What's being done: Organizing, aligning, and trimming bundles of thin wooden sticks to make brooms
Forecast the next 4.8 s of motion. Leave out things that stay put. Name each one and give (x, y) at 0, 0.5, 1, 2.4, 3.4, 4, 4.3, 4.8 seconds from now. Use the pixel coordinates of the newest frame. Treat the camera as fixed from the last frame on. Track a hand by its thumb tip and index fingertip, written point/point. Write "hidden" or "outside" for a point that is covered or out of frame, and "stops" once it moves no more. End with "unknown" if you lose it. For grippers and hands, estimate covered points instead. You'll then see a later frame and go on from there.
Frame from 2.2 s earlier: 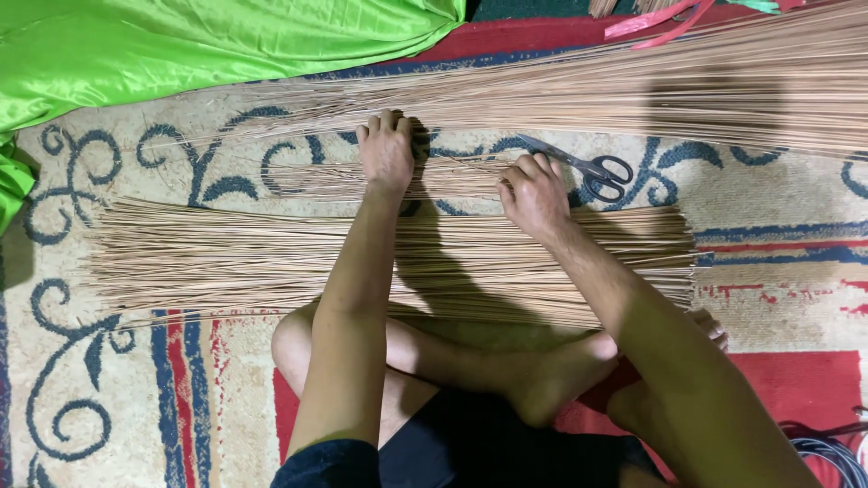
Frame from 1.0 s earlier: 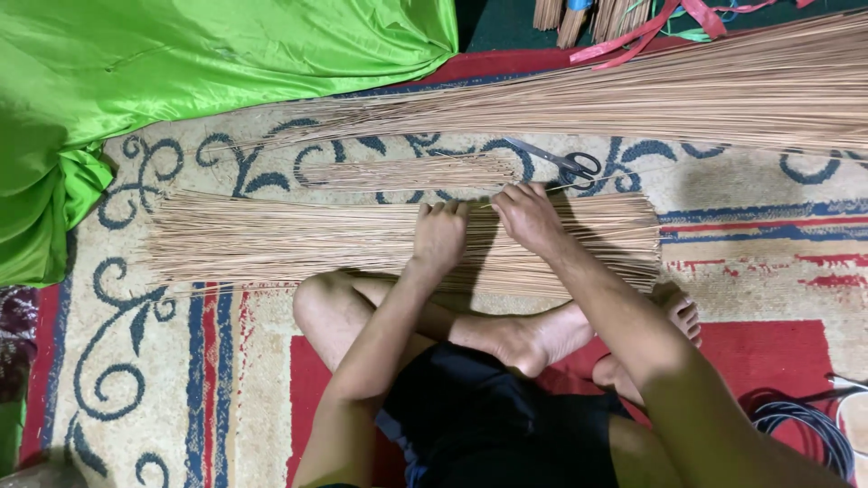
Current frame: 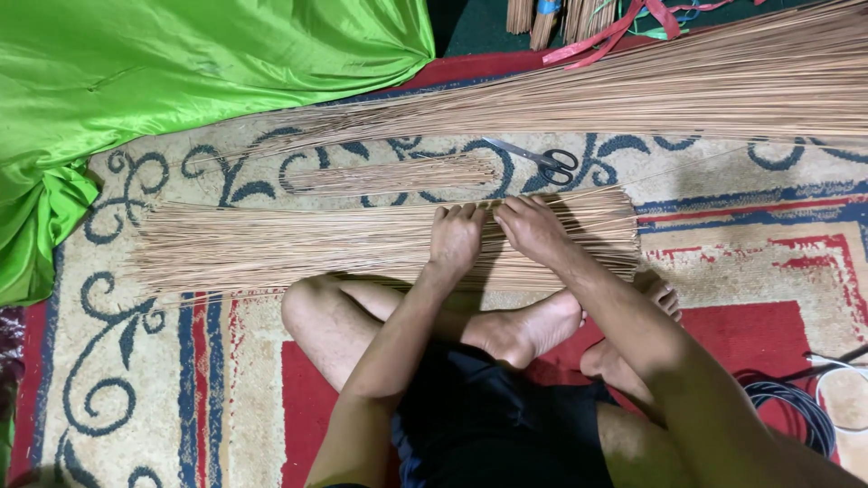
pair of long thin wooden sticks: (454, 206) (480, 210) (514, 214) (422, 206) (428, 207) (416, 215) (414, 221) (414, 213)
left hand: (483, 220)/(483, 216) (441, 220)/(437, 221) (459, 224)/(461, 225) (490, 210)/(496, 208) (498, 212)/(508, 210) (497, 202)/(495, 209) (498, 214)/(498, 220) (491, 204)/(492, 211)
right hand: (496, 218)/(500, 218) (546, 211)/(548, 210) (528, 224)/(527, 219) (633, 209)/(629, 203) (648, 203)/(640, 189) (639, 174)/(643, 163) (641, 175)/(646, 165) (632, 175)/(645, 165)

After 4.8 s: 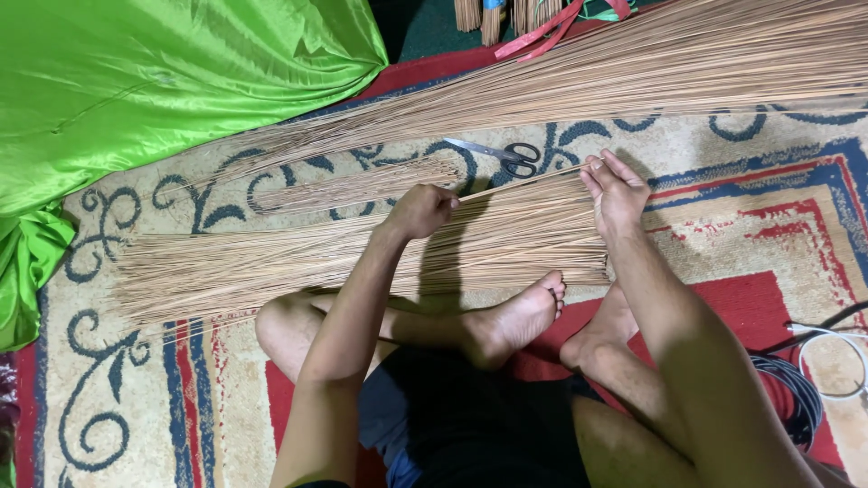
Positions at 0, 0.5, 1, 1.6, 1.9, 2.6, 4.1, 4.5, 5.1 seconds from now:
pair of long thin wooden sticks: (380, 222) (378, 224) (414, 216) (460, 215) (516, 201) (602, 194) (627, 226) (631, 229) (597, 224)
left hand: (455, 206)/(457, 213) (454, 209)/(453, 216) (460, 228)/(461, 232) (455, 233)/(462, 231) (418, 227)/(424, 224) (431, 226)/(442, 219) (454, 239)/(451, 234) (443, 201)/(438, 183) (422, 203)/(422, 190)
right hand: (592, 163)/(604, 151) (601, 141)/(618, 123) (493, 225)/(485, 220) (482, 230)/(481, 228) (541, 211)/(542, 209) (527, 211)/(528, 207) (467, 218)/(468, 222) (474, 210)/(472, 221) (520, 179)/(530, 163)

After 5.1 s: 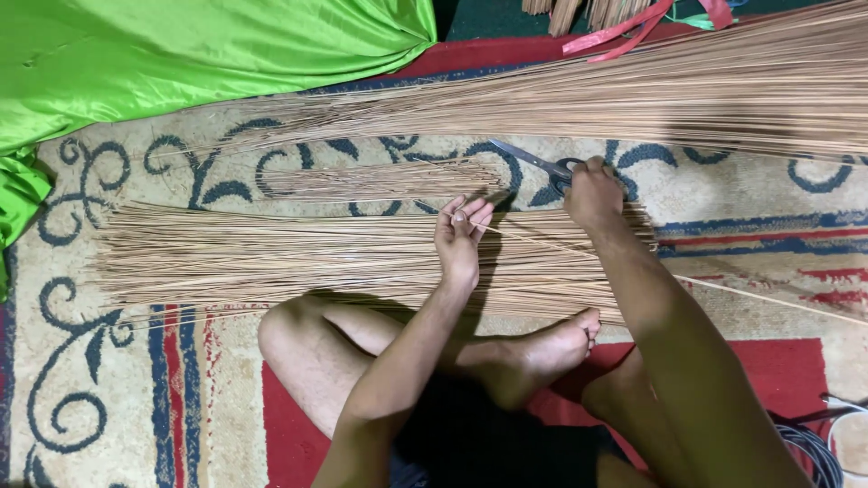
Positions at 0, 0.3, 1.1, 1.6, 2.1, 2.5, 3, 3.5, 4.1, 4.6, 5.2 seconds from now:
black-handled scissors: (553, 167) (556, 170) (469, 192) (462, 187) (467, 184) (467, 184) (458, 188) (456, 191) (562, 161) (558, 176) (558, 176)
pair of long thin wooden sticks: (658, 272) (641, 275) (607, 268) (602, 272) (604, 272) (603, 272) (604, 274) (602, 265) (609, 263) (630, 271) (647, 264)
left hand: (457, 214)/(460, 199) (450, 210)/(450, 191) (458, 210)/(463, 198) (460, 208)/(465, 191) (461, 208)/(466, 191) (461, 207)/(466, 190) (462, 209)/(469, 197) (461, 211)/(468, 200) (449, 207)/(455, 196) (429, 211)/(433, 199) (414, 234)/(377, 218)
right hand: (565, 194)/(578, 178) (565, 193)/(573, 180) (495, 209)/(513, 198) (486, 203)/(499, 185) (487, 202)/(496, 171) (486, 203)/(496, 171) (483, 205)/(497, 181) (478, 197)/(488, 176) (590, 179)/(595, 164) (508, 241)/(503, 244) (529, 242)/(523, 241)

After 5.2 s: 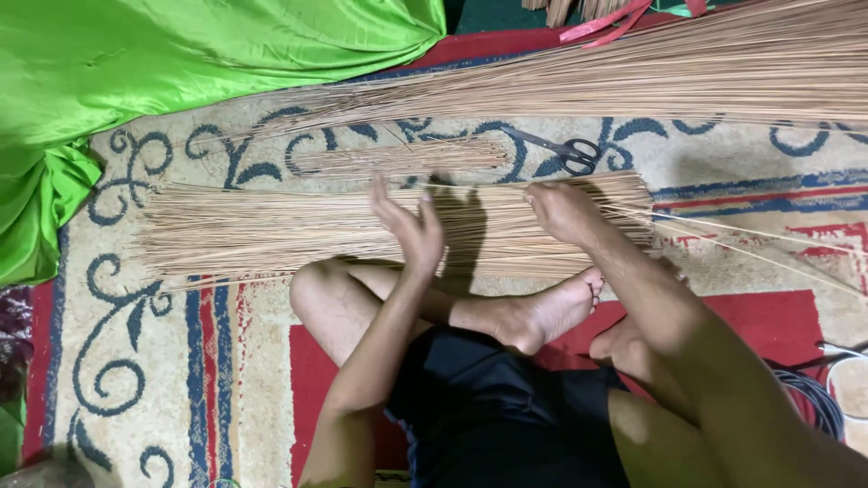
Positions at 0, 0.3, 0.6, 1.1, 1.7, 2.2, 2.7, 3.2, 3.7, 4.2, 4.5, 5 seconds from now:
pair of long thin wooden sticks: (637, 213) (649, 228) (640, 215) (552, 213) (443, 214) hidden hidden hidden hidden hidden hidden hidden
left hand: (429, 192)/(398, 177) (476, 229)/(491, 219) (431, 217)/(429, 212) (451, 225)/(462, 211) (493, 223)/(495, 221) (478, 216)/(478, 215) (492, 336)/(479, 331) (521, 375)/(504, 347) (458, 214)/(445, 171) (438, 131)/(431, 120) (430, 129)/(421, 123) (493, 138)/(491, 129)
right hand: (532, 202)/(526, 203) (535, 227)/(520, 219) (580, 221)/(571, 215) (568, 224)/(559, 216) (540, 225)/(538, 221) (603, 210)/(601, 208) (619, 194)/(621, 180) (594, 130)/(603, 99) (514, 104)/(526, 86) (557, 107)/(558, 104) (555, 105)/(556, 102) (606, 133)/(603, 143)

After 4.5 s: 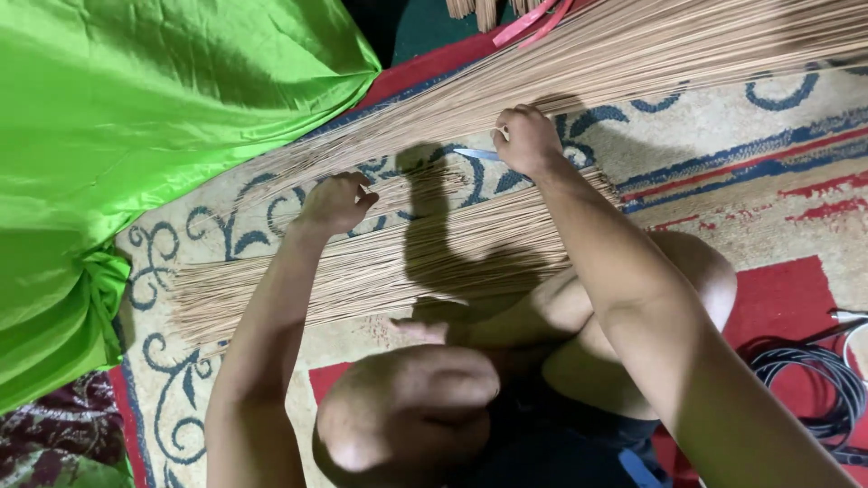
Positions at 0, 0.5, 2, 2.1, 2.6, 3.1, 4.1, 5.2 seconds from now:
left hand: (375, 197)/(368, 188) (433, 193)/(433, 181) (484, 284)/(491, 230) (483, 286)/(485, 228) (475, 279)/(477, 230) (465, 267)/(472, 237) (462, 269)/(466, 238) (430, 284)/(434, 246)
right hand: (496, 133)/(497, 128) (556, 145)/(558, 153) (601, 193)/(609, 219) (598, 189)/(604, 214) (630, 206)/(622, 223) (599, 204)/(592, 233) (579, 210)/(581, 230) (577, 179)/(601, 213)

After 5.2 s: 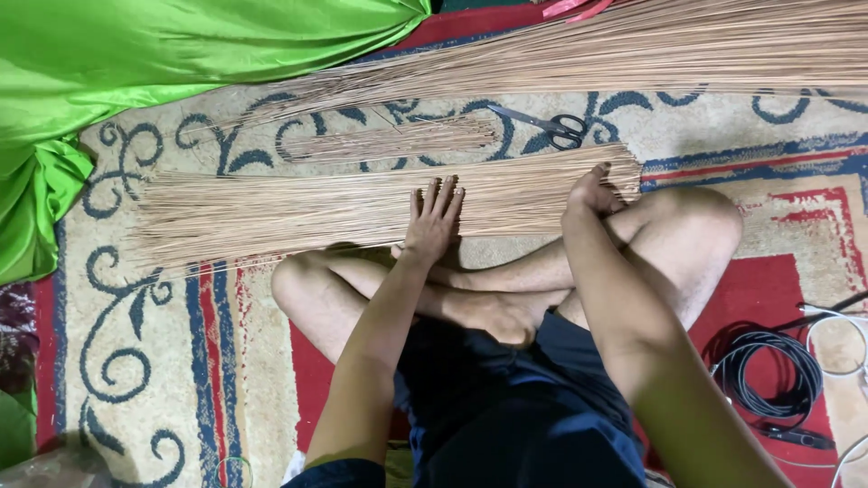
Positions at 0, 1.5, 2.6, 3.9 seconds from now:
left hand: (448, 230)/(461, 192) (470, 242)/(479, 202) (479, 241)/(479, 231) (495, 239)/(481, 216)
right hand: (601, 159)/(612, 198) (515, 235)/(518, 237) (521, 237)/(522, 230) (590, 207)/(595, 196)

